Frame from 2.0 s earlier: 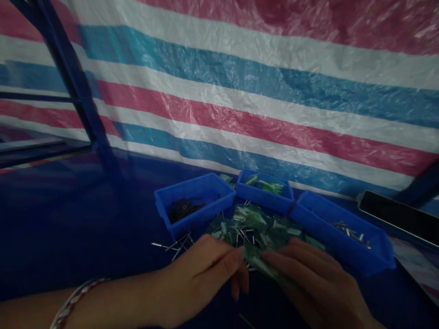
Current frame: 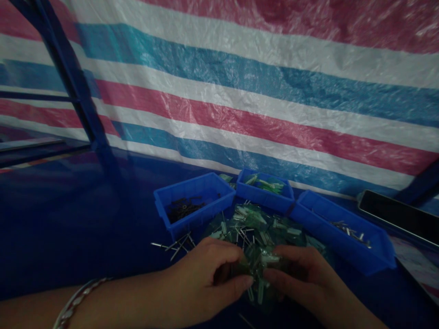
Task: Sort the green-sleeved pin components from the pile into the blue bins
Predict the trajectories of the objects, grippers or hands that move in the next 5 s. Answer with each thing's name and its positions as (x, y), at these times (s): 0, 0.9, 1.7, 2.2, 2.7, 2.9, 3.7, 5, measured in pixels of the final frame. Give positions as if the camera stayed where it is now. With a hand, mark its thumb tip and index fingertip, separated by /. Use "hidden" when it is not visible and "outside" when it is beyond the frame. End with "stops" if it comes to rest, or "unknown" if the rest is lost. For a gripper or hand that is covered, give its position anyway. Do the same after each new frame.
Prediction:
green plastic bag of pins: (259, 272) (260, 275) (261, 273) (261, 273) (261, 272) (261, 272) (261, 266) (261, 260)
left hand: (252, 281)/(244, 290) (249, 283)/(235, 295) (254, 280)/(239, 298) (251, 274)/(235, 300) (250, 272)/(233, 296) (252, 272)/(240, 293) (252, 273)/(241, 297) (254, 275)/(254, 297)
right hand: (254, 277)/(262, 285) (250, 302)/(261, 295) (253, 295)/(259, 295) (252, 294)/(260, 297) (253, 287)/(260, 296) (253, 283)/(256, 290) (257, 278)/(260, 290) (257, 267)/(256, 286)

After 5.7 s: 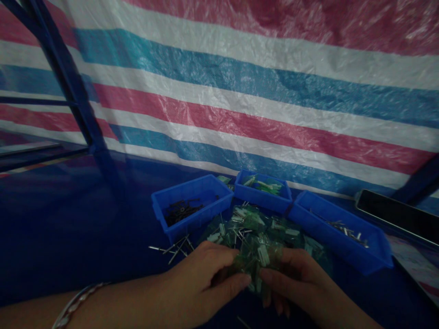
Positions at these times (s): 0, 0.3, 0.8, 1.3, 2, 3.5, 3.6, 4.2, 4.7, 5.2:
green plastic bag of pins: (259, 261) (258, 262) (258, 265) (258, 266) (258, 266) (268, 183) (267, 183) (264, 181) (264, 185) (262, 186)
left hand: (252, 279)/(258, 300) (252, 277)/(252, 299) (248, 280)/(247, 298) (251, 280)/(254, 300) (250, 280)/(254, 298) (244, 279)/(240, 295) (243, 280)/(239, 295) (241, 287)/(237, 299) (240, 288)/(241, 300) (240, 284)/(242, 297)
right hand: (255, 268)/(258, 289) (258, 267)/(260, 293) (257, 264)/(262, 294) (256, 264)/(261, 296) (256, 264)/(260, 293) (266, 181)/(261, 188) (265, 182)/(260, 187) (263, 181)/(264, 179) (261, 183)/(262, 182) (267, 247)/(260, 231)

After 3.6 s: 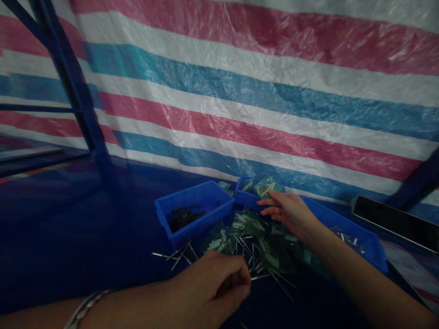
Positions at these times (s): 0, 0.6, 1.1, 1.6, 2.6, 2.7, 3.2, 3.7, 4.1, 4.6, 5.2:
green plastic bag of pins: (218, 241) (218, 241) (218, 241) (218, 241) (220, 233) (222, 237) (226, 244) (239, 251) (254, 261) (253, 262) (256, 277)
left hand: (245, 286)/(242, 301) (243, 292)/(240, 305) (243, 293)/(243, 305) (243, 289)/(244, 303) (219, 251)/(236, 240) (221, 249)/(235, 241) (227, 258)/(230, 244) (203, 250)/(231, 228) (230, 254)/(258, 246) (246, 276)/(253, 259) (247, 295)/(242, 303)
right hand: (265, 188)/(260, 193) (262, 187)/(264, 185) (261, 190)/(262, 188) (268, 253)/(260, 237) (258, 272)/(241, 263) (261, 273)/(245, 267) (262, 275)/(245, 272) (264, 273)/(248, 276) (262, 278)/(254, 250) (264, 275)/(247, 270) (261, 291)/(255, 301)

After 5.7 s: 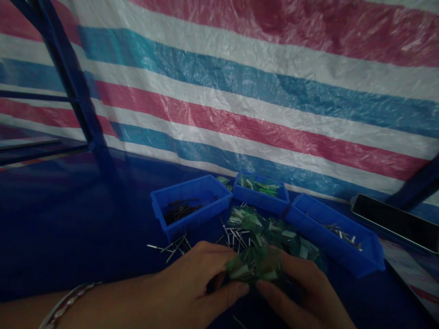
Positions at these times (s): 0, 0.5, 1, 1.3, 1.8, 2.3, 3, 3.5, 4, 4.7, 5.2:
green plastic bag of pins: (254, 267) (253, 272) (253, 269) (254, 277) (254, 271) (253, 273) (253, 280) (254, 275) (255, 280) stops
left hand: (242, 283)/(241, 295) (240, 288)/(236, 302) (242, 277)/(235, 296) (240, 278)/(233, 296) (245, 279)/(237, 302) (246, 283)/(235, 300) (245, 281)/(234, 304) (245, 281)/(238, 296) (241, 283)/(236, 298) (246, 285)/(235, 299) (247, 283)/(236, 303)
right hand: (259, 280)/(247, 283) (251, 282)/(247, 293) (253, 282)/(243, 289) (249, 285)/(244, 297) (250, 285)/(236, 293) (248, 290)/(230, 293) (249, 296)/(235, 301) (251, 284)/(236, 292) (252, 289)/(244, 300) (249, 286)/(245, 306) (249, 286)/(241, 306)

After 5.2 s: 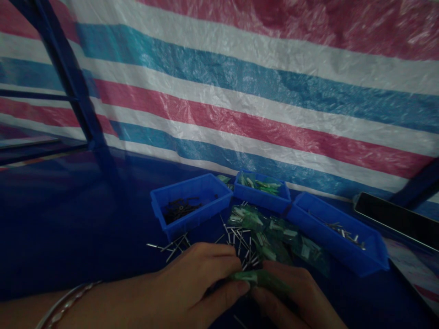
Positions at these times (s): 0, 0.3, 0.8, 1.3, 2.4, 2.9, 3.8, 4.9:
green plastic bag of pins: (257, 279) (257, 280) (255, 280) (255, 281) (256, 277) (260, 277) (255, 269) (252, 276)
left hand: (248, 283)/(237, 303) (251, 283)/(240, 305) (251, 285)/(238, 311) (249, 283)/(242, 304) (247, 278)/(234, 296) (238, 242)/(224, 300) (245, 254)/(230, 279) (241, 268)/(225, 289)
right hand: (250, 286)/(242, 306) (250, 291)/(244, 305) (249, 292)/(251, 313) (247, 290)/(250, 312) (250, 288)/(246, 305) (269, 283)/(246, 263) (285, 257)/(267, 226) (253, 278)/(252, 300)

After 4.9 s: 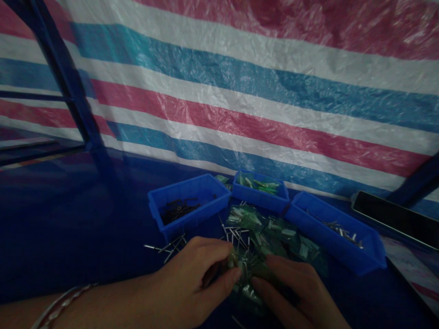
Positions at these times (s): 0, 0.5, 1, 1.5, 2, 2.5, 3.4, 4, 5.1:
left hand: (239, 268)/(223, 289) (238, 267)/(224, 288) (239, 262)/(224, 283) (241, 271)/(230, 291) (245, 279)/(235, 297) (244, 275)/(242, 290) (243, 273)/(239, 286) (243, 279)/(238, 290) (243, 278)/(240, 292)
right hand: (251, 278)/(250, 300) (250, 288)/(250, 300) (247, 300)/(247, 293) (250, 286)/(250, 299) (247, 289)/(241, 304) (246, 295)/(244, 311) (248, 298)/(241, 306) stops

